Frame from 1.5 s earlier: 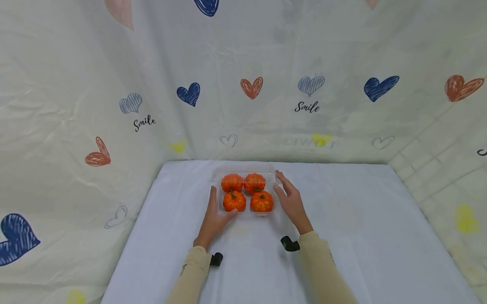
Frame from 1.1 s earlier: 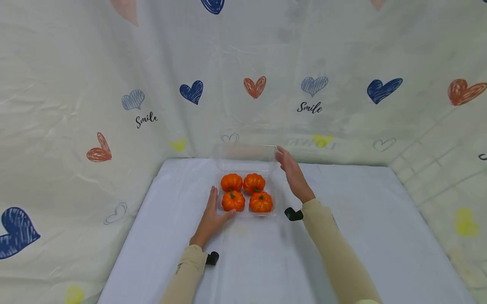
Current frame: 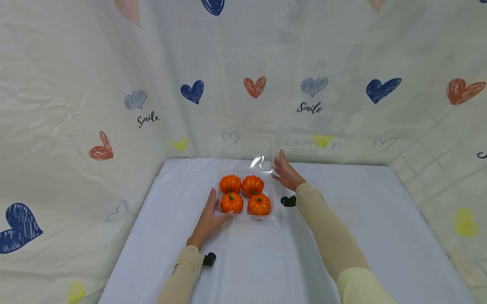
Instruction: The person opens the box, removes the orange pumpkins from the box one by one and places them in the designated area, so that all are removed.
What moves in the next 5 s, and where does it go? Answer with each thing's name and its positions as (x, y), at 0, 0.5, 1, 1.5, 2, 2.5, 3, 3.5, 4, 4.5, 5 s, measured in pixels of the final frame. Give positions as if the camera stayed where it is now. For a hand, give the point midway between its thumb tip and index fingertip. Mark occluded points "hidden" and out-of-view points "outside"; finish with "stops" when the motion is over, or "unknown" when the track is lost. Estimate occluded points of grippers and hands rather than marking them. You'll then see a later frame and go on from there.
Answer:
small orange pumpkin: (253, 186) (253, 186) (253, 186) (253, 186) (252, 188) (252, 185) (255, 180) (264, 178) (276, 176) (285, 178) (289, 187)
right hand: (284, 155) (284, 160) (271, 158) (252, 178) (255, 184) (255, 182) (259, 175) (270, 171) (285, 168) (296, 172) (301, 181)

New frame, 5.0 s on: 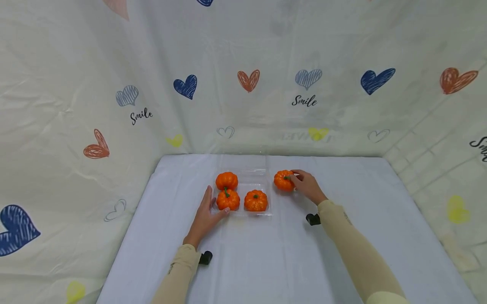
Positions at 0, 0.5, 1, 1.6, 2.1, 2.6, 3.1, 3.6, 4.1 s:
right hand: (297, 174) (301, 178) (304, 174) (299, 164) (287, 169) (273, 179) (263, 190) (259, 199) (256, 199)

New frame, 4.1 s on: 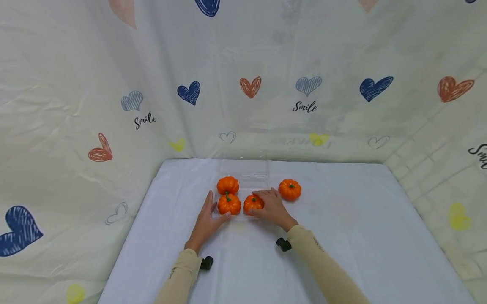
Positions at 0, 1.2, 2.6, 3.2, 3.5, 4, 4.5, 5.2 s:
small orange pumpkin: (254, 205) (257, 196) (282, 199) (290, 205) stops
right hand: (257, 203) (259, 195) (287, 199) (295, 203) (296, 205) (297, 207) (297, 205) (296, 190)

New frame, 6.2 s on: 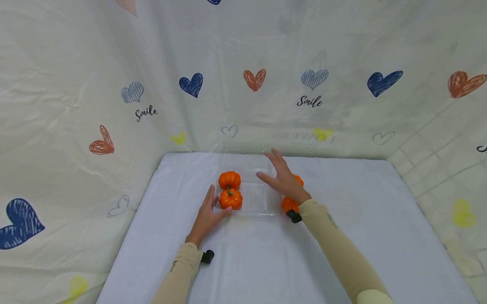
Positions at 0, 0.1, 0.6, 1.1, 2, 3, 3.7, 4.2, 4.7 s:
small orange pumpkin: (230, 180) (230, 180) (230, 180) (230, 180) (228, 181) (234, 174) (248, 173) (262, 169) (274, 167)

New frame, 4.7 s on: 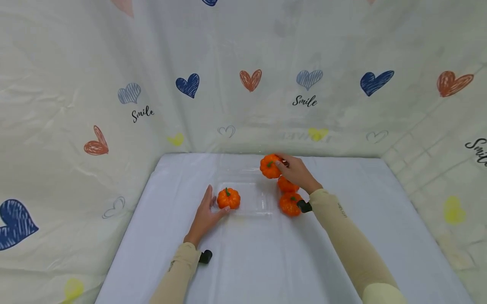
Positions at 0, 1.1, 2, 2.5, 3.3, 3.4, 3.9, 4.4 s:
small orange pumpkin: (271, 166) (296, 169) (310, 174) (311, 181) stops
right hand: (281, 159) (310, 162) (326, 168) (328, 176) (327, 179) (328, 180) (330, 176) (328, 163)

